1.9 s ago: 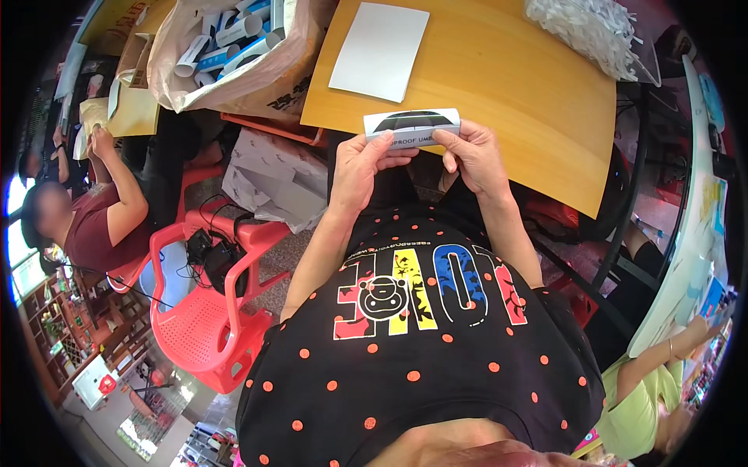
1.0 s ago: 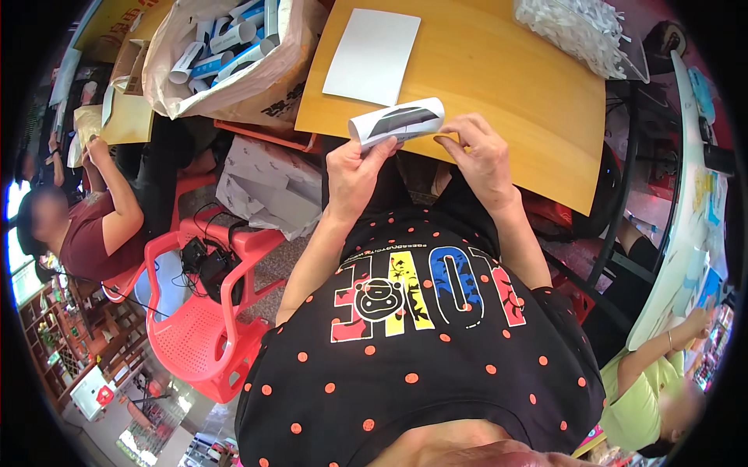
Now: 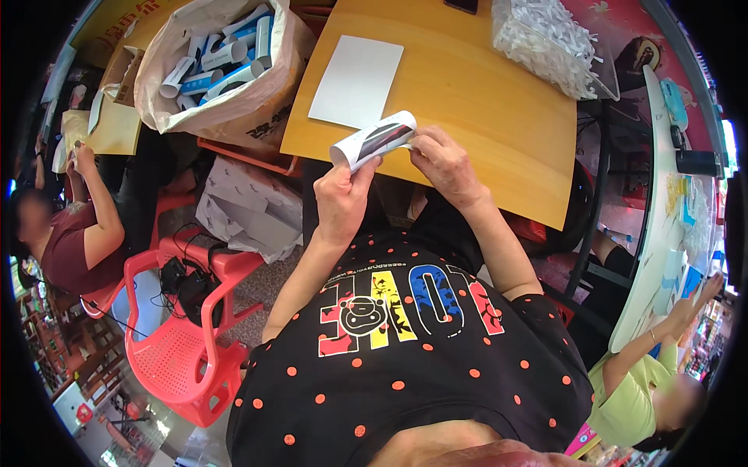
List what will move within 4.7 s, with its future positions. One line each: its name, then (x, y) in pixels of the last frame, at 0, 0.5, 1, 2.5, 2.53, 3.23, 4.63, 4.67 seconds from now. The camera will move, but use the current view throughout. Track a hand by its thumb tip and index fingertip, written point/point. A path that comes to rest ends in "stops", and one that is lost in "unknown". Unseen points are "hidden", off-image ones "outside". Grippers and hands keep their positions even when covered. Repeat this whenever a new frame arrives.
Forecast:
printed paper umbrella sleeve: (374, 140) (372, 144) (376, 149) (384, 144) (384, 143) (378, 137) (390, 141) (390, 142)
white adhesive backing strip: hidden hidden (400, 155) (452, 236) (501, 202) hidden hidden hidden
left hand: (373, 161)/(369, 148) (372, 164)/(365, 153) (371, 169)/(369, 155) (377, 164)/(378, 151) (376, 163)/(377, 148) (360, 145)/(369, 140) (389, 147)/(385, 140) (390, 147)/(385, 141)
right hand: (415, 152)/(417, 147) (424, 144)/(425, 142) (418, 151)/(419, 154) (468, 188)/(464, 186) (512, 148)/(502, 145) (430, 145)/(436, 138) (414, 145)/(406, 144) (414, 146)/(407, 145)

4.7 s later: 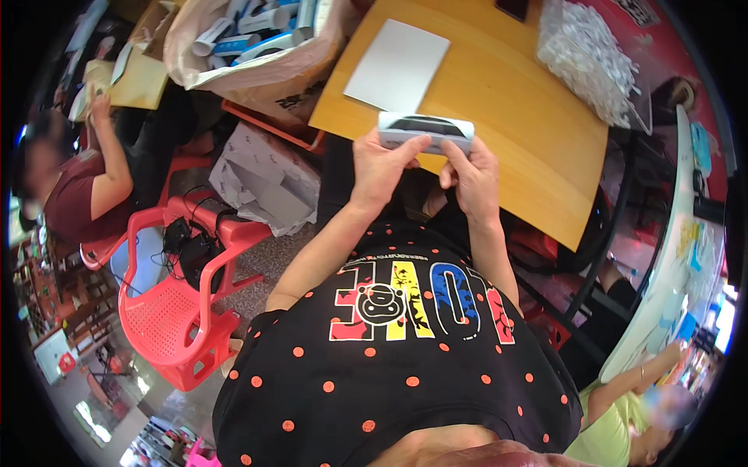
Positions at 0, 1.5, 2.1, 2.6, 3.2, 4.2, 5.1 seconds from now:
printed paper umbrella sleeve: (397, 65) (405, 48) (406, 151) (419, 139) stops
left hand: (425, 137)/(421, 131) (348, 134)/(366, 134) (384, 154)/(396, 138) (365, 145)/(380, 124) (393, 158)/(406, 151) (391, 152)/(408, 149) (397, 150)/(410, 149)
right hand: (449, 140)/(442, 138) (432, 87)/(428, 82) (462, 153)/(458, 151) (461, 141)/(459, 138) (463, 146)/(469, 149) (458, 146)/(458, 142) (444, 148)/(442, 142)

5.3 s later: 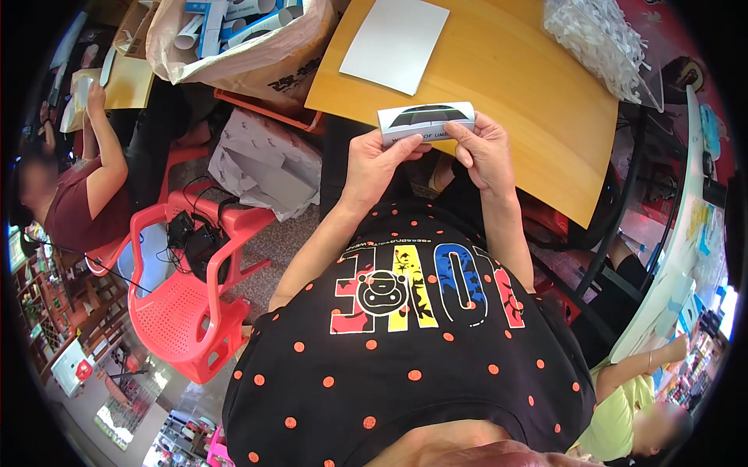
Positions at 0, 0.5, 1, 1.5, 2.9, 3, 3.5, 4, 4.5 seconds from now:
printed paper umbrella sleeve: (427, 123) (411, 115) (406, 110) (412, 109) (413, 119) (410, 118) (414, 115) (414, 108) (413, 93)
left hand: (415, 136)/(421, 129) (403, 130)/(407, 119) (404, 129)/(404, 117) (412, 129)/(408, 115) (407, 139)/(407, 124) (404, 139)/(405, 123) (408, 137)/(410, 121) (400, 119)/(408, 114) (393, 96)/(403, 95)
right hand: (452, 124)/(450, 118) (459, 130)/(462, 116) (452, 129)/(455, 124) (456, 126)/(460, 122) (458, 128)/(462, 135) (461, 131)/(463, 142) (446, 136)/(451, 134) (641, 39)/(650, 50) (467, 103)/(474, 100)

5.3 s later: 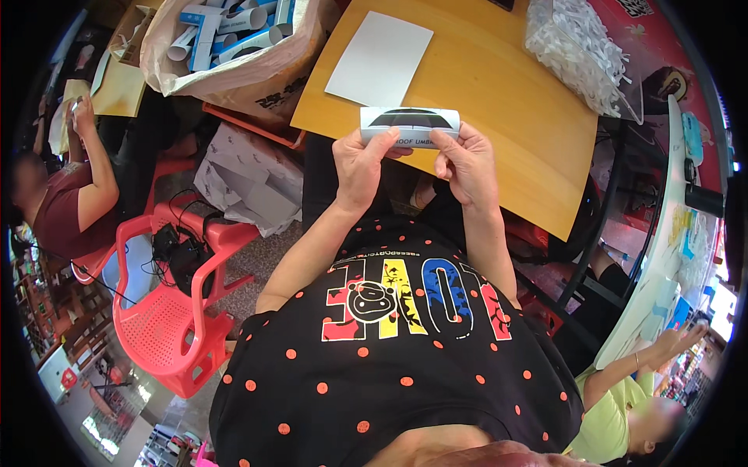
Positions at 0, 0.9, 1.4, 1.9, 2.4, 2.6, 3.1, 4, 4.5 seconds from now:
printed paper umbrella sleeve: (409, 126) (414, 128) (331, 39) outside outside outside outside outside hidden
printed paper umbrella sleeve: (380, 60) (380, 60) (380, 60) (380, 60) (383, 45) (360, 86) (397, 154) (417, 151) (410, 145)
left hand: (393, 130)/(401, 129) (372, 126)/(382, 133) (272, 72)/(283, 71) (338, 131)/(348, 123) (338, 144)/(352, 141) (308, 104)/(360, 99) (367, 159)/(380, 146) (376, 167)/(393, 159) (358, 152)/(384, 150)
right hand: (439, 132)/(434, 129) (453, 126)/(435, 125) (496, 118)/(471, 111) (396, 115)/(413, 68) (410, 94)/(411, 81) (436, 113)/(427, 101) (450, 152)/(444, 151) (461, 149)/(460, 147) (450, 148)/(454, 154)

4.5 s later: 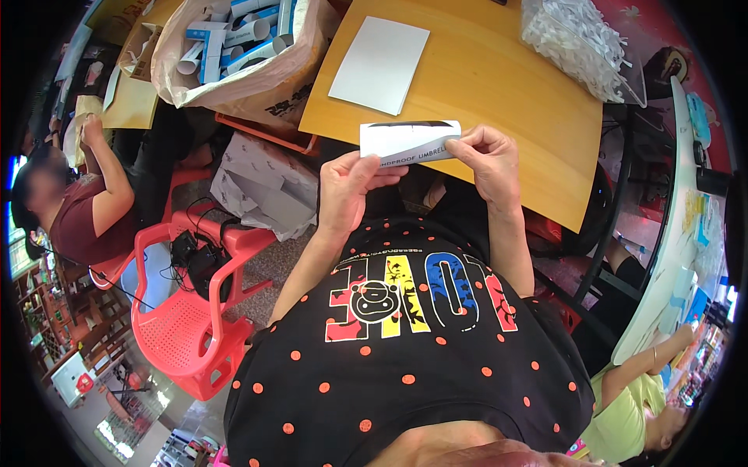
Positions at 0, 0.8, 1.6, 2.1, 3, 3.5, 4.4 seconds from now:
printed paper umbrella sleeve: (410, 141) (403, 143) (401, 140) (396, 146) (403, 147) (407, 146) (406, 124)
left hand: (362, 151)/(389, 148) (378, 157)/(394, 145) (383, 153)/(394, 148) (381, 149)/(394, 147) (383, 149)/(397, 148) (394, 153)/(403, 148) (393, 143)/(399, 132)
right hand: (452, 143)/(457, 148) (450, 146)/(454, 151) (444, 140)/(443, 136) (439, 142)/(434, 138) (431, 148)/(428, 144) (435, 147)/(433, 142) (440, 145)/(444, 139)

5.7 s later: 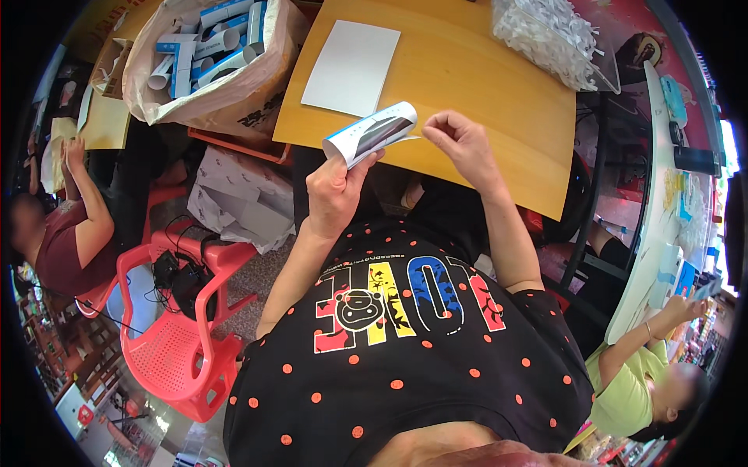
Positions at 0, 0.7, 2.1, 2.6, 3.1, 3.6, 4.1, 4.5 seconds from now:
printed paper umbrella sleeve: (370, 133) (372, 142) (374, 141) (376, 146) (383, 146) (384, 141) (371, 133) (367, 125)
white adhesive backing strip: hidden hidden hidden (404, 155) (416, 158) (369, 184) hidden hidden
left hand: (372, 155)/(370, 143) (372, 163)/(370, 150) (370, 163)/(370, 150) (377, 167)/(375, 153) (380, 166)/(381, 152) (377, 164)/(376, 153) (345, 140)/(357, 134) (344, 131)/(356, 126)
right hand: (427, 133)/(428, 132) (416, 150)/(419, 151) (421, 143)/(420, 145) (419, 153)/(420, 157) (433, 157)/(433, 160) (381, 211)/(375, 207) (565, 29)/(568, 20) (417, 130)/(421, 126)

